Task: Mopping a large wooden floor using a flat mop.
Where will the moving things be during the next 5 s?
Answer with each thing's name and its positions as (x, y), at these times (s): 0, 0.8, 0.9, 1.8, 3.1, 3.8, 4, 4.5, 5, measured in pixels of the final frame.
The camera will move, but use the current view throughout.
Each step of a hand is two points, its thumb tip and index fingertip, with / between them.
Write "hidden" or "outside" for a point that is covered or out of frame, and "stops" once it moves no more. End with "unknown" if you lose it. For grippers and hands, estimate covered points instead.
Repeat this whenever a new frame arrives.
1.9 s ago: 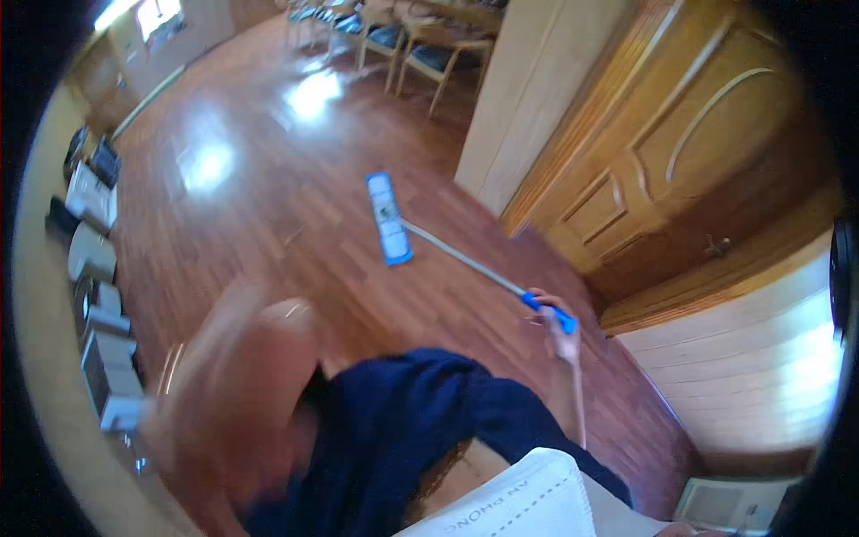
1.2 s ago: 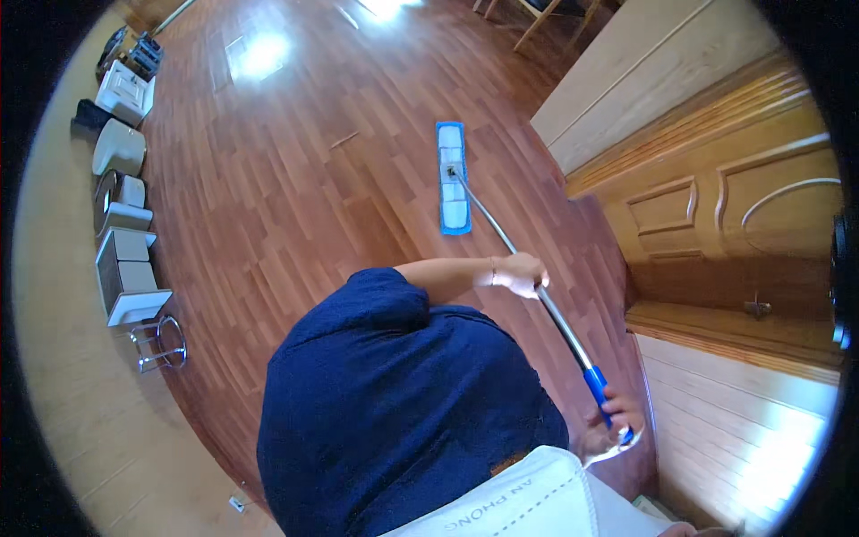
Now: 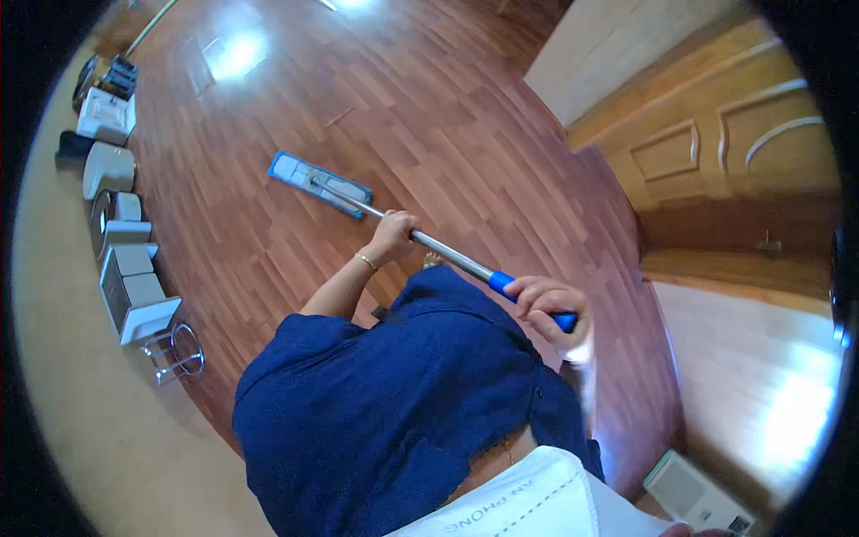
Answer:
blue flat mop with metal handle: (372, 211) (565, 385) (562, 401) (400, 299) (267, 341) (443, 383) (434, 357) (306, 256) (196, 254)
left hand: (419, 241)/(413, 236) (542, 411)/(541, 407) (541, 435)/(543, 428) (462, 343)/(458, 335) (339, 336)/(330, 331) (482, 406)/(487, 400) (477, 382)/(482, 376) (371, 269)/(365, 260) (253, 249)/(253, 244)
right hand: (528, 318)/(530, 324) outside/(544, 533) outside outside/(519, 517) (381, 464)/(380, 463) outside outside/(546, 524) (372, 408)/(373, 405) (244, 345)/(239, 334)

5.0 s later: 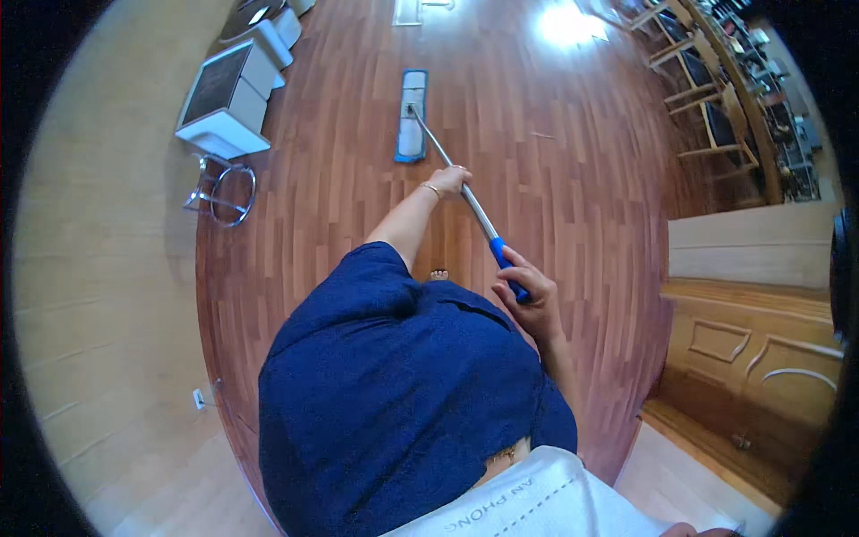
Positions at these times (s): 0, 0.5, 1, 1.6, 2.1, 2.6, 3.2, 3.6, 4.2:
blue flat mop with metal handle: (444, 156) (344, 208) (327, 299) (430, 318) (526, 343) (519, 366) (315, 384) (261, 392) (250, 422)
left hand: (462, 193)/(464, 189) (389, 217)/(380, 219) (374, 282)/(364, 288) (469, 314)/(460, 310) (541, 366)/(531, 350) (555, 391)/(551, 383) (376, 360)/(378, 356) (311, 360)/(302, 369) (323, 379)/(316, 382)
right hand: (498, 287)/(503, 275) (447, 306)/(445, 299) (455, 372)/(449, 362) (562, 446)/(564, 443) (555, 534)/(571, 516) outside/(672, 528) (472, 516)/(469, 495) (362, 477)/(356, 465) outside/(347, 530)

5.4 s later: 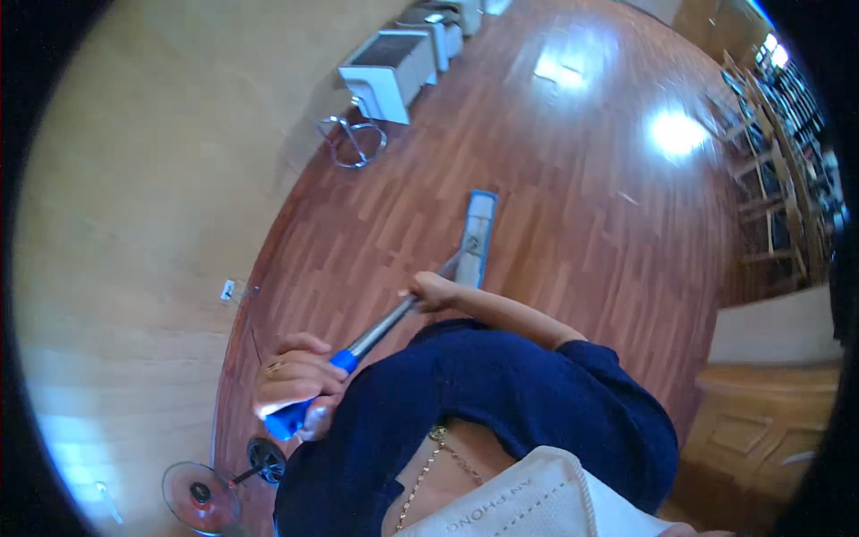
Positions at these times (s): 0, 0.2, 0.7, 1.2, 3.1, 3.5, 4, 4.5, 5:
blue flat mop with metal handle: (443, 270) (425, 267) (409, 262) (477, 313) (681, 392) (685, 298) (616, 207) (645, 248) (682, 341)
left hand: (336, 408)/(310, 383) (260, 386)/(243, 363) (214, 269)/(220, 256) (366, 235)/(370, 231) (645, 384)/(661, 379) (652, 337)/(662, 332) (607, 272)/(625, 246) (609, 294)/(639, 267) (652, 343)/(671, 328)
right hand: (401, 312)/(411, 302) (376, 304)/(390, 302) (392, 271)/(392, 269) (467, 283)/(470, 285) (666, 382)/(662, 381) (655, 287)/(650, 287) (558, 208)/(566, 209) (578, 238)/(583, 241) (635, 313)/(636, 321)

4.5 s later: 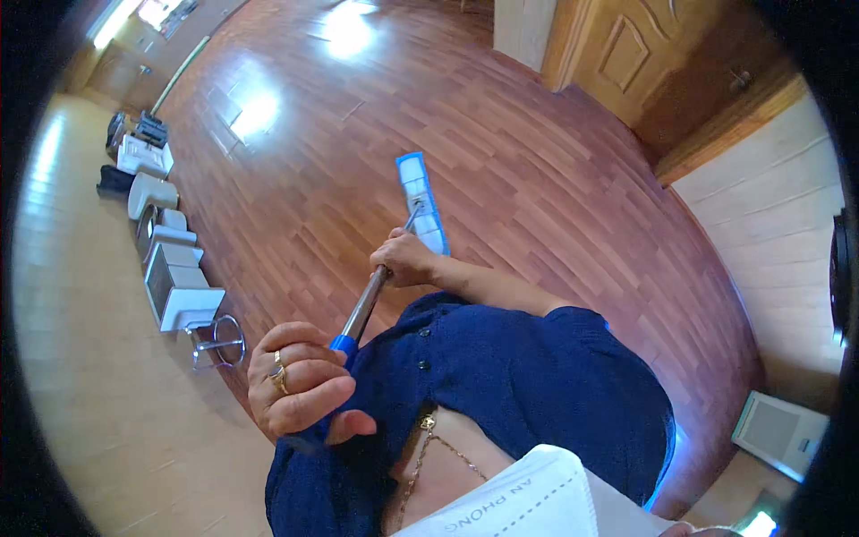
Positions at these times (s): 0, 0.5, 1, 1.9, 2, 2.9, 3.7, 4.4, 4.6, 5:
blue flat mop with metal handle: (408, 226) (567, 211) (609, 221) (499, 82) (484, 59) (394, 49) (306, 147) (371, 125) (389, 116) (361, 77)
left hand: (381, 429)/(350, 385) (513, 361)/(511, 312) (562, 246)/(561, 232) (426, 85)/(424, 78) (424, 63)/(419, 57) (417, 58)/(409, 54) (352, 138)/(333, 140) (412, 158)/(382, 158) (395, 167)/(372, 160) (257, 124)/(252, 121)
right hand: (381, 278)/(386, 273) (504, 240)/(516, 241) (570, 244)/(585, 229) (479, 122)/(489, 125) (464, 103)/(473, 105) (396, 94)/(393, 83) (329, 213)/(321, 207) (380, 193)/(380, 184) (388, 177)/(394, 170) (359, 136)/(376, 131)

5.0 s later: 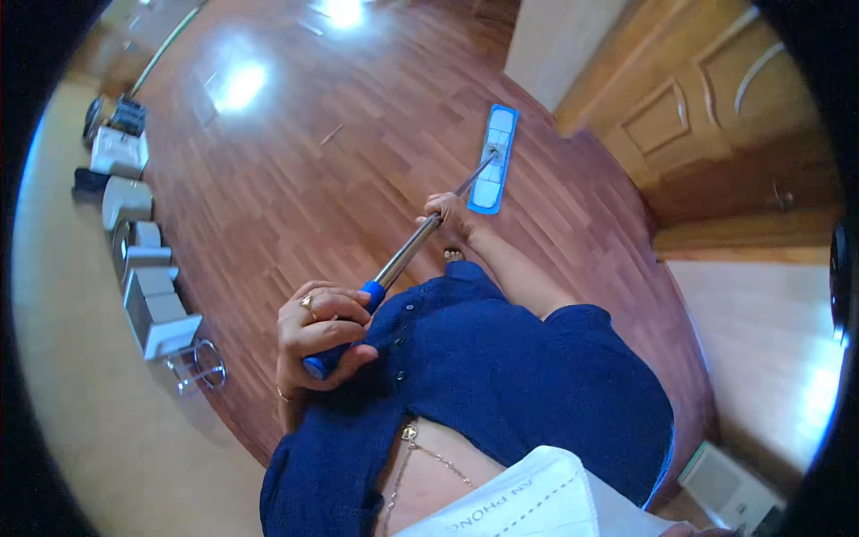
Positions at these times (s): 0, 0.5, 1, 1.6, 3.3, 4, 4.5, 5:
blue flat mop with metal handle: (460, 189) (414, 180) (404, 136) (398, 96) (448, 154) (217, 215) (214, 290) (250, 231)
left hand: (382, 351)/(362, 332) (219, 364)/(204, 342) (161, 181)/(162, 164) (212, 80)/(217, 73) (520, 211)/(510, 206) (294, 210)/(285, 223) (263, 280)/(260, 280) (349, 240)/(344, 234)
right hand: (418, 223)/(439, 220) (420, 217)/(429, 226) (405, 201)/(415, 200) (412, 158)/(411, 165) (746, 260)/(714, 239) (257, 211)/(264, 184) (244, 270)/(243, 261) (372, 268)/(303, 246)

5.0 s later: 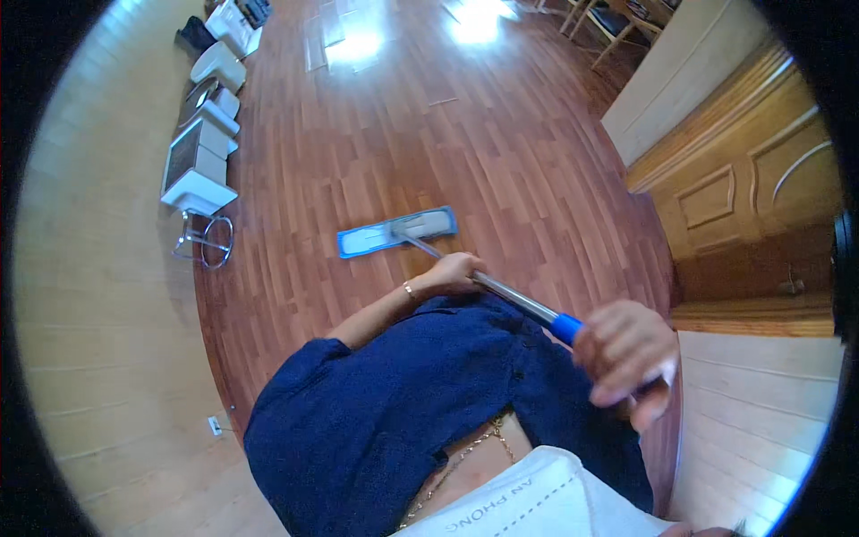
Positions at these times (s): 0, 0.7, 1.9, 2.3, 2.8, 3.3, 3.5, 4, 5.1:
blue flat mop with metal handle: (434, 252) (532, 254) (359, 185) (404, 186) (397, 194) (357, 315) (367, 348) (335, 266) (124, 281)
left hand: (487, 290)/(482, 279) (551, 316)/(553, 310) (387, 204)/(381, 207) (435, 212)/(425, 216) (436, 262)/(434, 252) (410, 387)/(410, 368) (412, 416)/(413, 406) (414, 324)/(412, 319) (170, 280)/(169, 286)
right hand: (628, 435)/(599, 402) (545, 485)/(556, 460) (436, 248)/(439, 253) (526, 226)/(519, 234) (336, 380)/(377, 370) (214, 523)/(229, 529) outside outside (90, 283)/(93, 281)

